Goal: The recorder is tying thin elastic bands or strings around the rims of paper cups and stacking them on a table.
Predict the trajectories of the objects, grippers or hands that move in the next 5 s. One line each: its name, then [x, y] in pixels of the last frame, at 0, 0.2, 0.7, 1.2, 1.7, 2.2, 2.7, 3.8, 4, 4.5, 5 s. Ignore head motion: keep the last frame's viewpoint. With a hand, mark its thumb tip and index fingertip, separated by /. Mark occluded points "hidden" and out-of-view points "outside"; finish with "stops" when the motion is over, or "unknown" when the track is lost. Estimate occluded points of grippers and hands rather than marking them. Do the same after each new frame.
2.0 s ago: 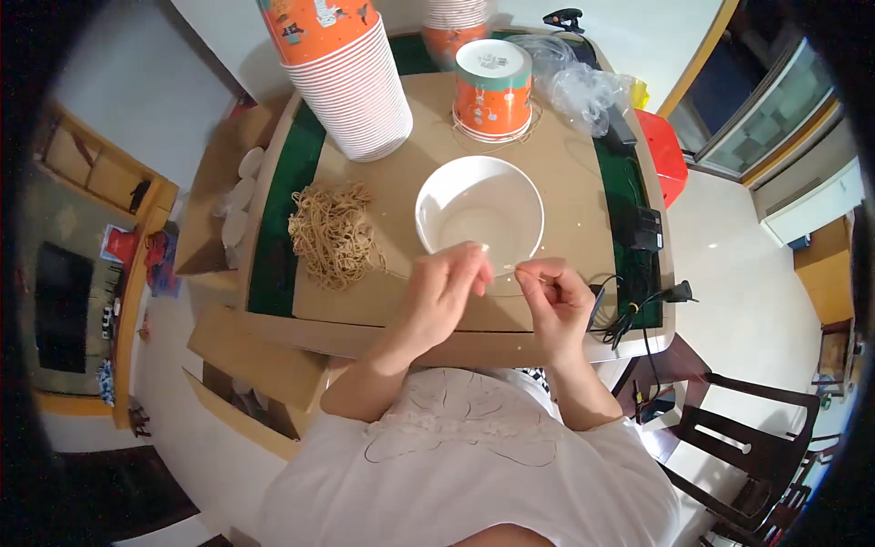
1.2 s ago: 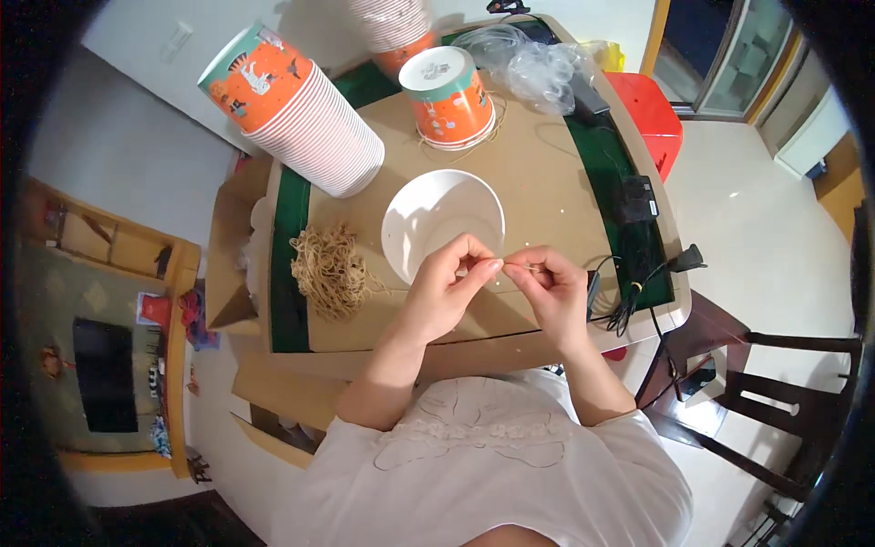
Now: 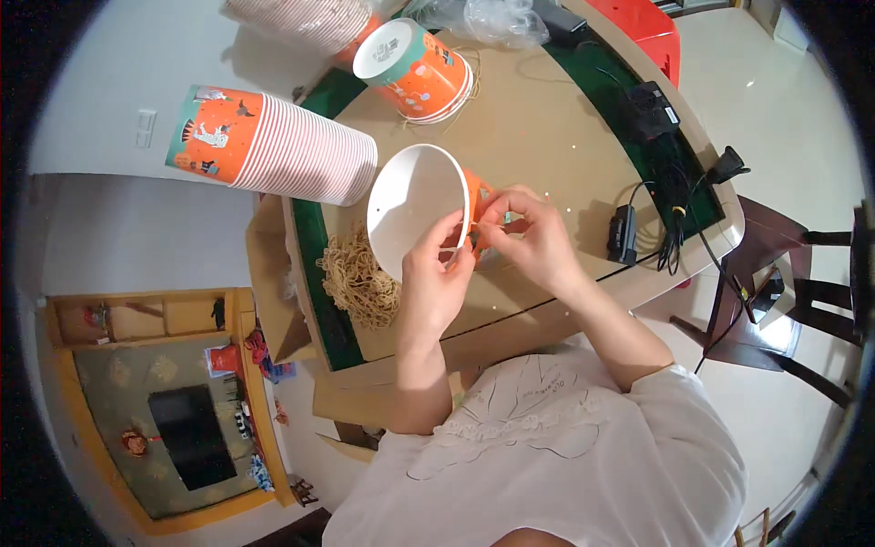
piece of tan twine: [476, 226] [478, 229] [490, 227] [489, 254] [475, 228] [470, 215] [471, 235] [473, 232] [474, 231] [467, 228] [463, 229]
left hand: [467, 243]/[466, 213] [471, 248]/[469, 214] [475, 235]/[478, 218] [471, 221]/[479, 224] [462, 216]/[466, 215] [481, 241]/[473, 239] [455, 235]/[460, 240] [454, 238]/[464, 232] [461, 239]/[464, 229] [454, 236]/[454, 230] [451, 232]/[454, 227]
right hand: [487, 227]/[491, 222] [487, 233]/[490, 226] [495, 233]/[500, 229] [453, 303]/[445, 297] [480, 222]/[475, 208] [471, 213]/[469, 212] [480, 225]/[475, 220] [484, 227]/[482, 221] [484, 227]/[484, 220] [479, 232]/[477, 225] [477, 232]/[475, 227]

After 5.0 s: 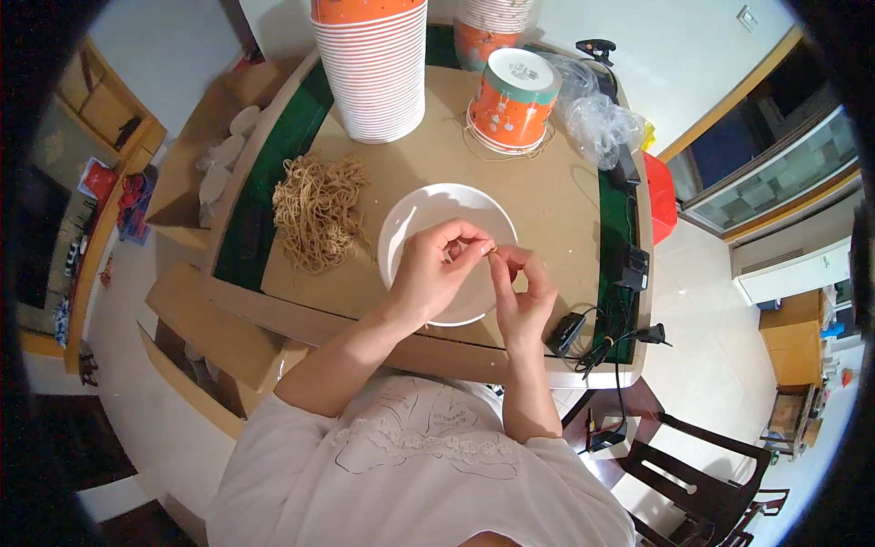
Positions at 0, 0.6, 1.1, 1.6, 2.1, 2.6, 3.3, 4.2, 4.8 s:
piece of tan twine: [491, 250] [487, 250] [502, 249] [485, 250] [505, 250] [536, 263] hidden [413, 278] [406, 286]
left hand: [485, 246]/[488, 244] [480, 235]/[476, 234] [491, 244]/[488, 241] [477, 227]/[471, 219] [489, 250]/[483, 247] [518, 269]/[516, 272] [554, 247]/[554, 253] [245, 398]/[265, 449] [402, 366]/[451, 409]
right hand: [495, 259]/[499, 256] [495, 263]/[500, 260] [508, 254]/[508, 251] [500, 259]/[505, 253] [504, 256]/[505, 251] [519, 281]/[522, 274] [510, 261]/[518, 240] unknown

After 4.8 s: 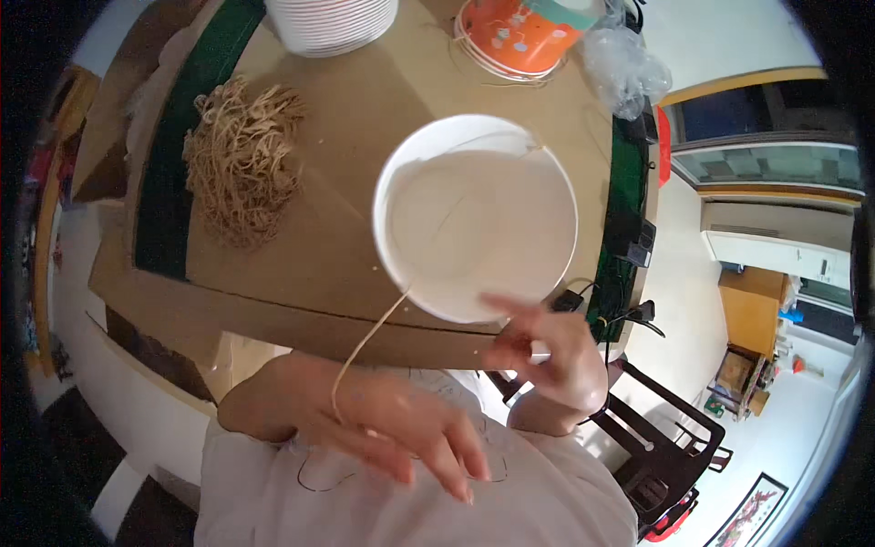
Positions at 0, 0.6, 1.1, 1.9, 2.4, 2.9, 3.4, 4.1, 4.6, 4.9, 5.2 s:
orange paper bucket with white inside: [476, 219] [476, 219] [476, 219] [476, 219] [476, 219] [458, 140] [472, 147] [491, 164] [491, 164] [494, 172] [482, 154]
piece of tan twine: [376, 325] [375, 305] [366, 300] [370, 289] [428, 271] [515, 232] [505, 258] [515, 273] [525, 271] [527, 255] [503, 235]
left hand: [399, 489]/[462, 502] [441, 445]/[512, 347] [414, 362]/[475, 266] [432, 334]/[469, 261] [352, 289]/[353, 267] [462, 221]/[467, 205] [493, 236]/[512, 205] [503, 272]/[505, 262] [520, 274]/[509, 268] [508, 265]/[519, 249] [491, 242]/[503, 228]
right hand: [493, 365]/[487, 329] [408, 420]/[407, 390] [408, 381]/[411, 358] [414, 363]/[423, 347] [488, 355]/[493, 351] [516, 258]/[525, 237] [540, 251]/[539, 245] [510, 279]/[523, 271] [511, 276]/[520, 268] [526, 262]/[530, 262] [513, 245]/[517, 245]

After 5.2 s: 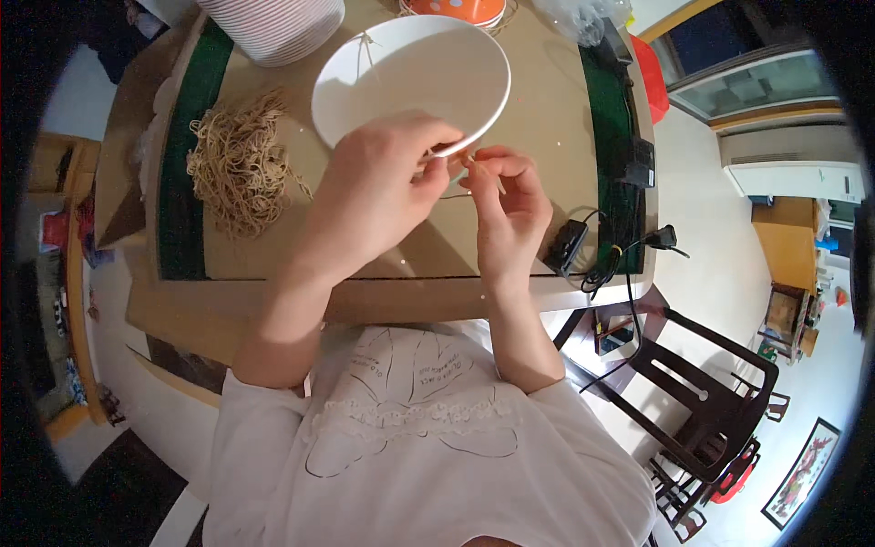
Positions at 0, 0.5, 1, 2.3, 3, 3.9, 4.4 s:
orange paper bucket with white inside: [413, 88] [414, 91] [411, 102] [385, 85] stops
piece of tan twine: [465, 160] [466, 161] [456, 206] [475, 164] [486, 136] [471, 149] [478, 131]
left hand: [443, 161]/[452, 147] [448, 165]/[461, 146] [455, 162]/[458, 153] [458, 165]/[455, 124] [462, 152]/[445, 137] [438, 161]/[439, 162] [451, 163]/[458, 154]
right hand: [477, 167]/[481, 167] [471, 166]/[475, 163] [470, 179]/[472, 174] [478, 149]/[484, 144] [487, 142]/[492, 138] [490, 128]/[489, 126] [480, 137]/[477, 135]

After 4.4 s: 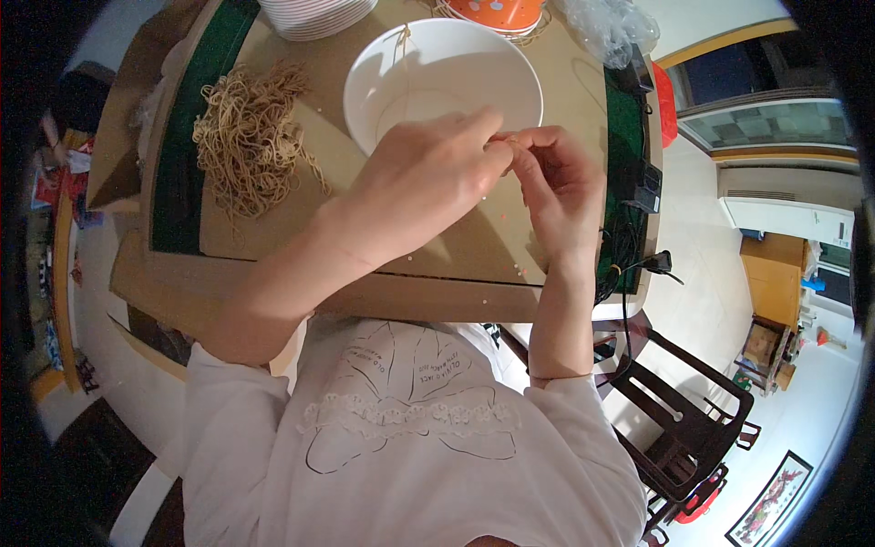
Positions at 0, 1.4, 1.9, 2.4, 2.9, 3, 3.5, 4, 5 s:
piece of tan twine: [511, 141] [497, 143] [495, 139] [495, 138] [491, 140] [491, 139] [497, 140] [494, 137] [489, 134]
left hand: [480, 169]/[489, 161] [485, 142]/[490, 137] [479, 136]/[484, 129] [479, 136]/[483, 130] [478, 141]/[483, 134] [477, 139]/[482, 133] [484, 137]/[487, 132] [484, 132]/[486, 133] [479, 119]/[471, 127]
right hand: [511, 147]/[509, 145] [506, 154]/[508, 147] [493, 157]/[511, 140] [497, 155]/[507, 143] [491, 154]/[502, 146] [490, 154]/[501, 145] unknown

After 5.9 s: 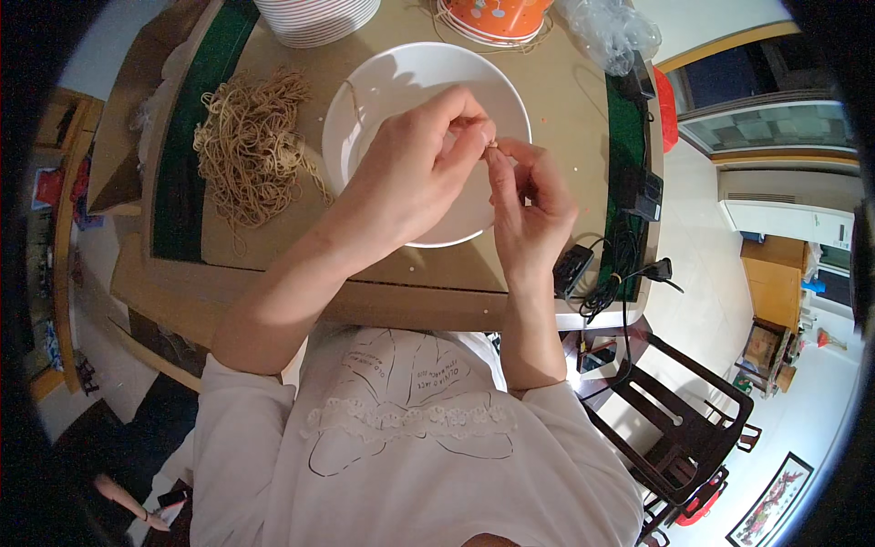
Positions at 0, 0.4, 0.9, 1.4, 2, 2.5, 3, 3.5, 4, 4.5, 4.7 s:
orange paper bucket with white inside: [410, 98] [410, 98] [410, 98] [410, 98] [467, 182] [468, 206] [483, 210] outside outside outside outside
piece of tan twine: [491, 144] [481, 142] [504, 166] [520, 149] [469, 97] [552, 200] [591, 207] outside outside [483, 12] [483, 12]
left hand: [485, 134]/[480, 135] [477, 124]/[463, 126] [494, 154]/[481, 153] [535, 124]/[534, 127] [404, 94]/[403, 86] [411, 149]/[422, 153] [429, 128]/[438, 149] unknown
right hand: [489, 156]/[493, 147] [486, 160]/[491, 154] [513, 167]/[523, 163] [515, 185]/[534, 169] [557, 146]/[561, 124] [539, 160]/[521, 158] [598, 172]/[568, 151] [723, 9]/[710, 3] outside [500, 90]/[484, 63] [559, 164]/[553, 146]

